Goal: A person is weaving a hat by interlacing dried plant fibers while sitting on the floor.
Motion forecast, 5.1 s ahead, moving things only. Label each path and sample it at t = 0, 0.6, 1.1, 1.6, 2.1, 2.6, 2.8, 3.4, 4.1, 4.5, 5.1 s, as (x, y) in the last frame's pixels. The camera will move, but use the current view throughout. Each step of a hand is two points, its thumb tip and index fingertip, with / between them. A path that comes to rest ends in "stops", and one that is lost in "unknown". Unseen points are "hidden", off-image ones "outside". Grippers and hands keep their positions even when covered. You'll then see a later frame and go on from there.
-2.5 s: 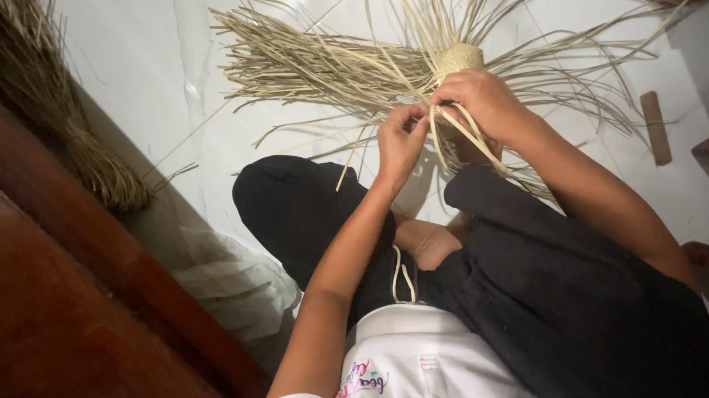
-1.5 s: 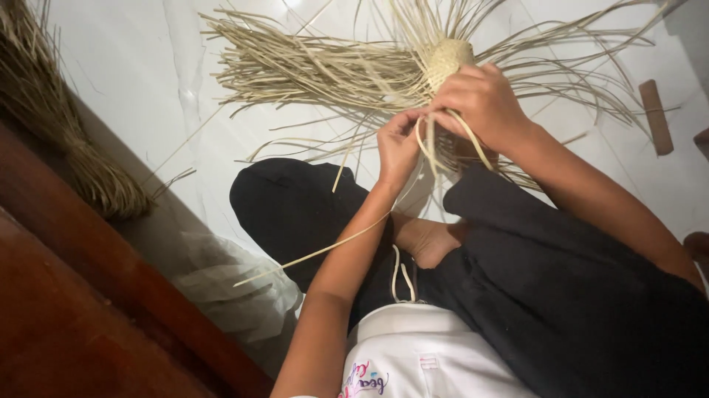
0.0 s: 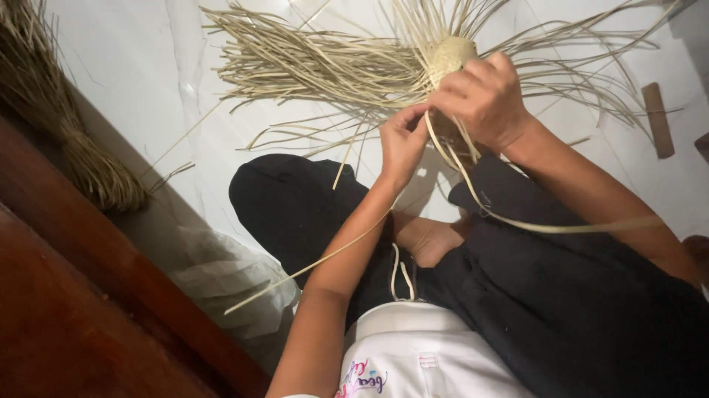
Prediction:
left hand: (430, 117)/(433, 110) (438, 113)/(440, 109) (443, 112)/(441, 114) (437, 100)/(433, 106) (401, 73)/(398, 73) (383, 86)/(377, 85) (429, 107)/(435, 115) (425, 102)/(411, 95) (408, 114)/(400, 108) (420, 122)/(419, 120) (420, 126)/(420, 125)
right hand: (431, 92)/(436, 97) (436, 99)/(441, 105) (442, 99)/(446, 97) (467, 129)/(470, 129) (450, 168)/(447, 151) (554, 109)/(590, 127) (489, 93)/(498, 88) (439, 125)/(439, 118) (446, 121)/(460, 144) (432, 121)/(433, 127) (432, 117)/(433, 98)

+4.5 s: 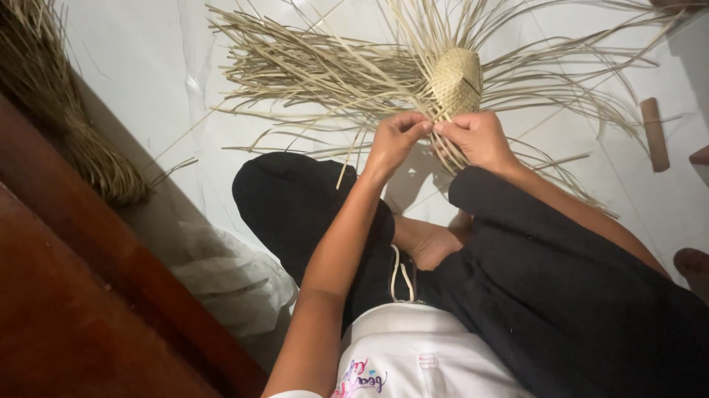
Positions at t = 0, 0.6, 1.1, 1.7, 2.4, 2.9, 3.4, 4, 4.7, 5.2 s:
left hand: (429, 129)/(428, 127) (429, 133)/(429, 132) (429, 130)/(434, 123) (433, 121)/(437, 115) (436, 120)/(435, 113) (439, 122)/(441, 117) (434, 123)/(433, 116) (393, 59)/(393, 62) (434, 118)/(438, 115) (441, 124)/(431, 113)
right hand: (440, 129)/(441, 134) (441, 124)/(444, 106) (441, 116)/(443, 113) (456, 118)/(444, 124) (450, 108)/(445, 112) (455, 113)/(456, 121) (466, 96)/(467, 100) (488, 161)/(495, 159) (469, 94)/(476, 91) (445, 111)/(441, 111)

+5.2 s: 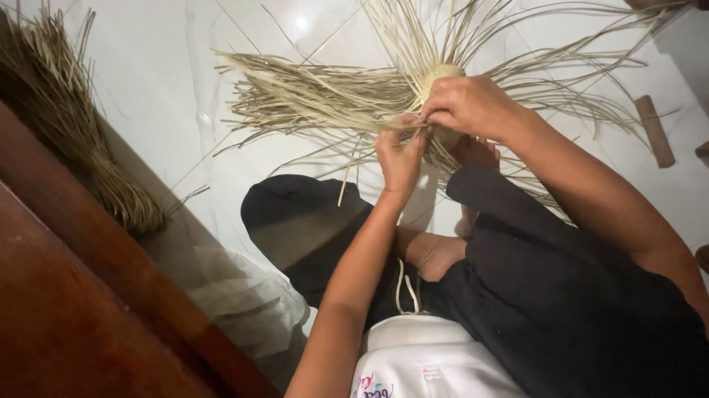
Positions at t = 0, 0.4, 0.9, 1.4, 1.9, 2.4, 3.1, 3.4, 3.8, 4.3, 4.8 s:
left hand: (430, 130)/(419, 120) (431, 109)/(416, 109) (400, 148)/(402, 156) (424, 135)/(423, 130) (422, 128)/(422, 128) (422, 132)/(423, 129) (421, 123)/(426, 119) (421, 131)/(422, 119) (434, 132)/(432, 134) (424, 130)/(425, 124) (426, 126)/(429, 121)
right hand: (433, 118)/(429, 118) (409, 195)/(407, 192) (459, 130)/(481, 147) (433, 133)/(434, 147) (446, 123)/(444, 132) (423, 129)/(428, 114) (431, 130)/(425, 129) (428, 114)/(426, 108) (414, 91)/(420, 95) (440, 123)/(442, 122) (445, 122)/(434, 122)

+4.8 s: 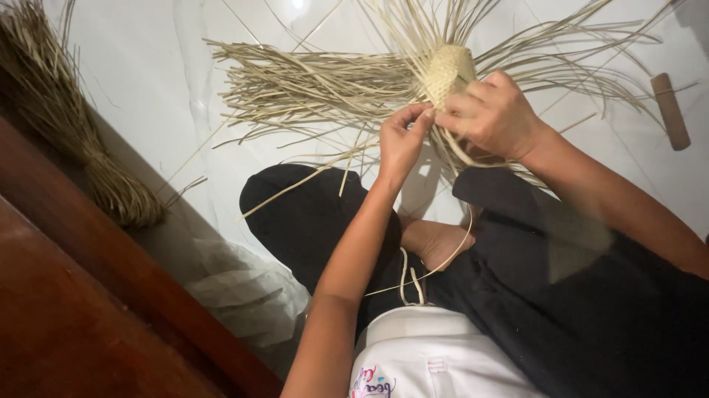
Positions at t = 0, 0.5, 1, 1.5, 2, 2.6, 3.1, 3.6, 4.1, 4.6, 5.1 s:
left hand: (429, 116)/(432, 111) (436, 120)/(432, 112) (429, 120)/(435, 118) (445, 117)/(439, 94) (390, 95)/(383, 91) (437, 112)/(435, 105) (401, 90)/(394, 88) (420, 108)/(418, 110) (427, 131)/(423, 126) (423, 126)/(425, 122) (423, 130)/(424, 130)
right hand: (449, 113)/(437, 112) (440, 102)/(439, 96) (446, 113)/(449, 113) (443, 146)/(467, 150) (455, 154)/(469, 154) (451, 101)/(439, 93) (438, 135)/(435, 125) (432, 117)/(458, 148) (436, 128)/(434, 134) (454, 120)/(447, 99) (433, 118)/(438, 105)

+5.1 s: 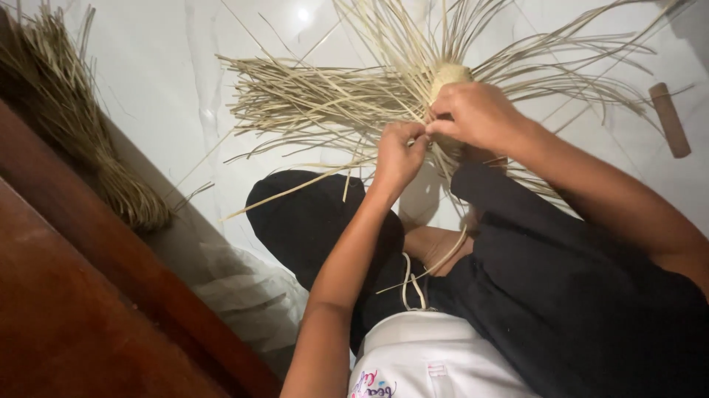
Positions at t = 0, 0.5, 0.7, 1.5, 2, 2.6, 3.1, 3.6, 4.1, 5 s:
left hand: (424, 141)/(425, 140) (427, 130)/(424, 129) (421, 131)/(430, 130) (431, 131)/(431, 129) (429, 134)/(434, 127) (439, 134)/(439, 129) (432, 127)/(425, 115) (431, 123)/(435, 122) (423, 135)/(428, 130) (427, 138)/(433, 133)
right hand: (434, 129)/(439, 116) (432, 122)/(437, 118) (432, 118)/(443, 118) (434, 118)/(440, 112) (430, 120)/(437, 115) (425, 88)/(441, 105) (447, 100)/(437, 97) (455, 121)/(444, 120) (443, 148)/(432, 138) (436, 127)/(439, 124)

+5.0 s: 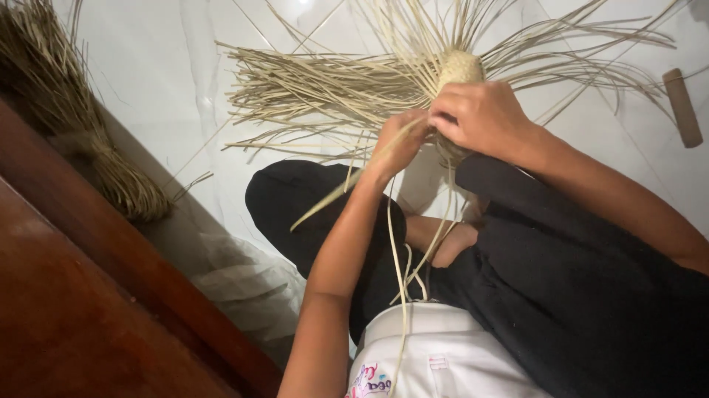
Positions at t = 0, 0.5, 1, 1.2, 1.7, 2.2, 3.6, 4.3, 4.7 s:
left hand: (428, 128)/(434, 122) (430, 131)/(433, 135) (437, 129)/(436, 127) (444, 131)/(441, 138) (434, 120)/(434, 125) (433, 116)/(434, 109) (425, 130)/(436, 118) (440, 132)/(438, 130) (437, 122)/(432, 112)
right hand: (438, 117)/(441, 113) (429, 89)/(431, 95) (438, 113)/(445, 109) (435, 100)/(442, 100) (494, 99)/(490, 106) (444, 99)/(433, 97) (439, 124)/(445, 119) (436, 51)/(441, 30) (448, 97)/(441, 92)

